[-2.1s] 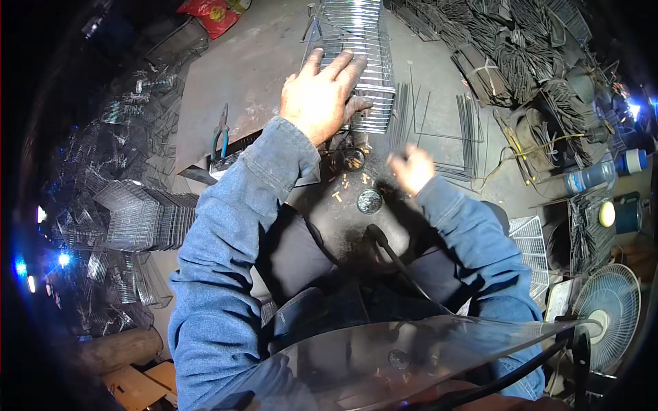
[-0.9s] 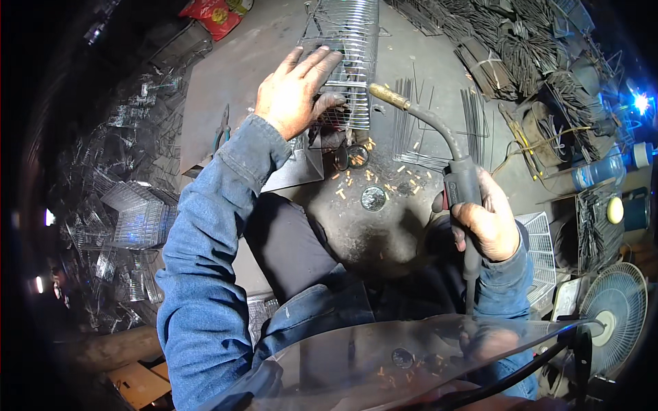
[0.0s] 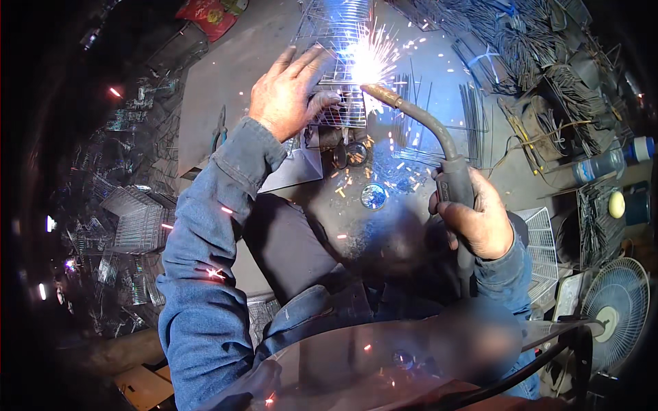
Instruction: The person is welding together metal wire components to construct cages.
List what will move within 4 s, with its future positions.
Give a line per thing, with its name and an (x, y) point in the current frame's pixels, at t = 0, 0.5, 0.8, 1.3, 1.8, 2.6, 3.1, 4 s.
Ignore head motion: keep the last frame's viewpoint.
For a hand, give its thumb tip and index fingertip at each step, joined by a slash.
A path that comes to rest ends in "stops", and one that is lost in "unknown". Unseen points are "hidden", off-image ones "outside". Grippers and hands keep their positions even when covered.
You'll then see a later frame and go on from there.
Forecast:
welding torch: (455, 177) (434, 191) (433, 191) (428, 191) (423, 193) (484, 124) (482, 121) (476, 122)
long wire cage: (335, 57) (338, 71) (338, 71) (334, 68) (327, 76) (370, 43) (363, 36) (347, 36)
left hand: (332, 97)/(324, 53) (325, 98)/(322, 51) (322, 100)/(321, 52) (319, 102)/(317, 52) (311, 98)/(309, 52) (384, 63)/(424, 15) (402, 54)/(435, 18) (418, 30)/(407, 12)
right hand: (445, 208)/(436, 179) (434, 205)/(425, 200) (430, 213)/(415, 202) (425, 212)/(416, 199) (420, 217)/(414, 205) (475, 141)/(466, 135) (469, 131)/(468, 126) (461, 134)/(462, 126)

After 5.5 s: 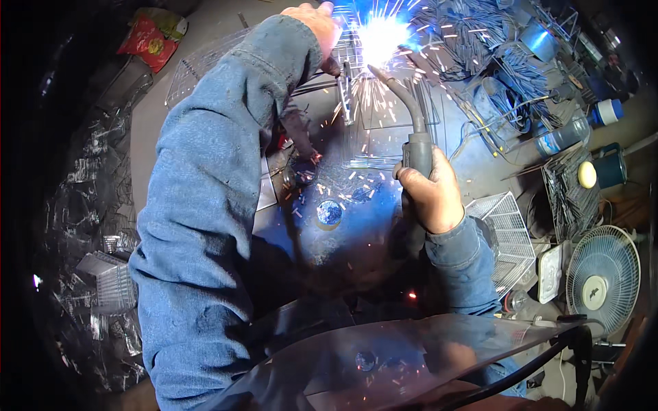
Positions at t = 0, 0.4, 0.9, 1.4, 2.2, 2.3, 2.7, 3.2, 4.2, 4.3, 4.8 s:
welding torch: (418, 149) (427, 160) (395, 144) (400, 164) (365, 247) (364, 250) (360, 263) (335, 275) stops
long wire cage: (267, 64) (263, 69) outside hidden hidden hidden hidden hidden hidden hidden hidden
long wire cage: (108, 277) (108, 277) (108, 277) (108, 277) (110, 271) (108, 270) hidden (228, 50) (263, 52) (261, 61) (295, 37)
left hand: (326, 65)/(338, 18) (314, 102)/(298, 51) unknown
right hand: (402, 170)/(404, 155) (419, 166)/(415, 162) (393, 151)/(388, 140) (398, 142)/(396, 139) (372, 263)/(368, 258) (369, 263)/(367, 257) (360, 280)/(367, 264) (432, 17)/(403, 26) (383, 17)/(391, 18) (316, 97)/(322, 81) (347, 89)/(358, 80)

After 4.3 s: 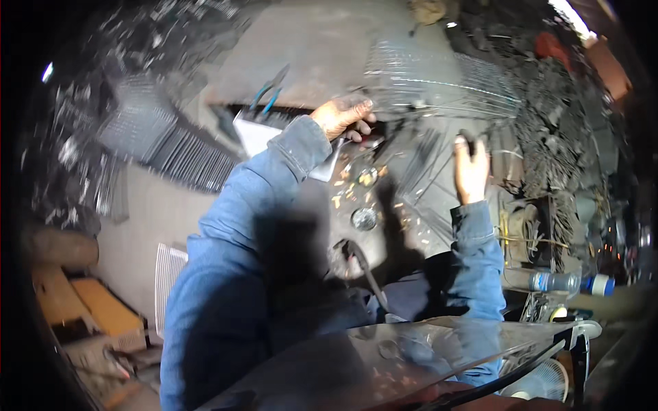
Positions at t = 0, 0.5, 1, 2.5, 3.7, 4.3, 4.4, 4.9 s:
welding torch: (362, 263) (362, 263) (362, 263) (362, 263) (386, 251) (480, 244) (479, 242) (477, 240)
long wire cage: (440, 84) (460, 85) (483, 91) (449, 91) hidden (436, 100) stops
small wire end panel: hidden hidden (211, 283) (438, 137) hidden (427, 137) stops
left hand: (366, 104)/(373, 111) (214, 285)/(207, 283) (236, 276)/(226, 276) (450, 142)/(465, 99) unknown
right hand: (457, 141)/(463, 133) (462, 149)/(469, 147) (488, 153)/(502, 154) (439, 151)/(434, 153) (382, 262)/(384, 245) (464, 266)/(463, 248) (464, 265)/(462, 246) (462, 261)/(462, 242)

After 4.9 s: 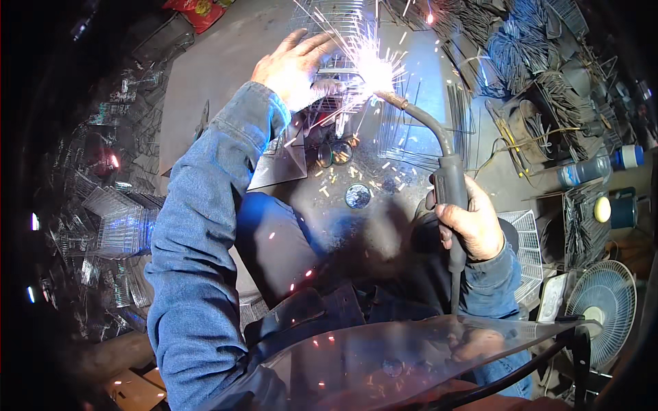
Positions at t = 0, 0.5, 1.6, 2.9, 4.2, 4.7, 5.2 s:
welding torch: (451, 175) (454, 172) (443, 171) (458, 123) (443, 135) (441, 134) (432, 134)
long wire cage: (334, 51) (335, 49) (334, 45) (323, 31) (319, 32) stops
left hand: (331, 86)/(335, 40) (329, 87)/(334, 40) (334, 86)/(328, 40) (399, 45)/(416, 20) (391, 46)/(392, 18) (385, 23)/(391, 13) (382, 38)/(391, 15)
right hand: (440, 209)/(436, 185) (450, 200)/(434, 177) (430, 207)/(427, 182) (445, 140)/(442, 132) (436, 144)/(425, 142) (437, 144)/(427, 143) (424, 148)/(425, 145)

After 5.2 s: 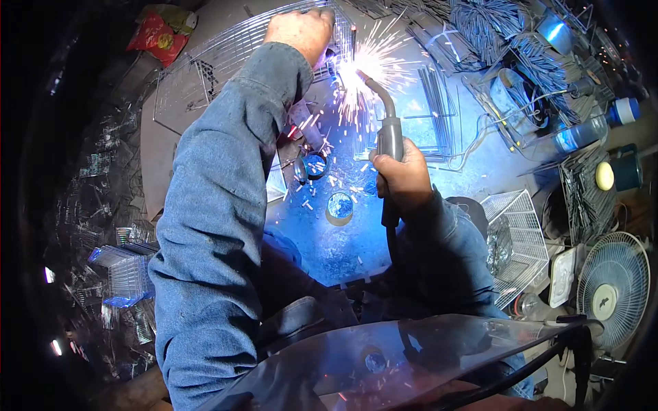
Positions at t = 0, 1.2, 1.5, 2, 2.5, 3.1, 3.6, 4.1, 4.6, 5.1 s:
welding torch: (391, 136) (352, 277) (352, 277) (352, 277) (352, 277) (352, 277) (352, 277) (352, 277) (336, 265) (375, 263)
long wire cage: (247, 62) (235, 80) (235, 84) (245, 67) (245, 67) (251, 82) (260, 71) (260, 77) stops
small wire end panel: hidden (477, 242) (480, 245) (507, 152) (243, 124) (285, 124) (287, 125) (274, 132) (265, 134) (260, 136)
left hand: (314, 45)/(320, 17) (198, 70)/(195, 63) (203, 73)/(197, 63) (326, 176)/(323, 123) (188, 128)/(183, 108) (238, 132)/(236, 100) (284, 123)/(266, 70) (267, 130)/(257, 78) (264, 130)/(251, 80) (255, 132)/(245, 81)
right hand: (377, 157)/(379, 152) (462, 249)/(481, 257) (483, 261)/(483, 263) (557, 179)/(571, 168) (298, 126)/(304, 114) (332, 120)/(340, 114) (319, 130)/(324, 125) (305, 141)/(310, 130) (336, 259)/(343, 251) (409, 251)/(400, 213)

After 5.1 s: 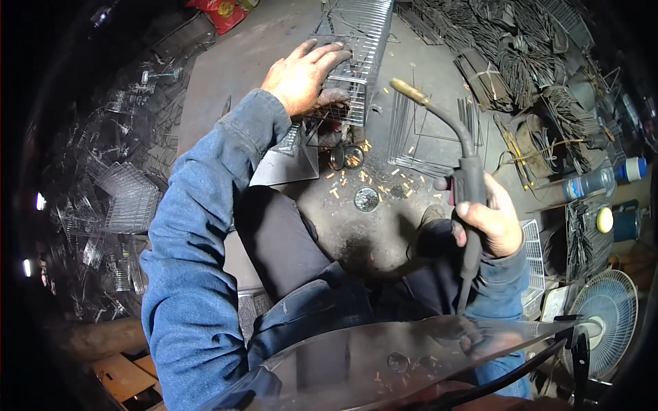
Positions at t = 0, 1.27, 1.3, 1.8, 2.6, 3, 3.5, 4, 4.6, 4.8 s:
welding torch: (470, 179) (443, 172) (445, 172) (435, 184) (444, 186) (501, 127) (488, 116) (483, 115) (490, 122) (488, 132)
long wire cage: (350, 60) (348, 64) (349, 65) (348, 72) (348, 70) (362, 45) (364, 40) stops
left hand: (337, 97)/(344, 53) (335, 96)/(338, 51) (334, 95)/(337, 51) (334, 96)/(342, 52) (338, 93)/(343, 52) (404, 78)/(422, 41) (410, 63)/(442, 35) (411, 64)/(444, 43) (411, 59)/(445, 35) (411, 60)/(447, 35)
right hand: (465, 208)/(457, 182) (437, 206)/(429, 183) (438, 206)/(430, 185) (423, 212)/(413, 200) (427, 209)/(418, 195) (479, 140)/(475, 131) (461, 146)/(462, 139) (456, 146)/(461, 139) (465, 151)/(466, 142) (464, 165)/(465, 153)

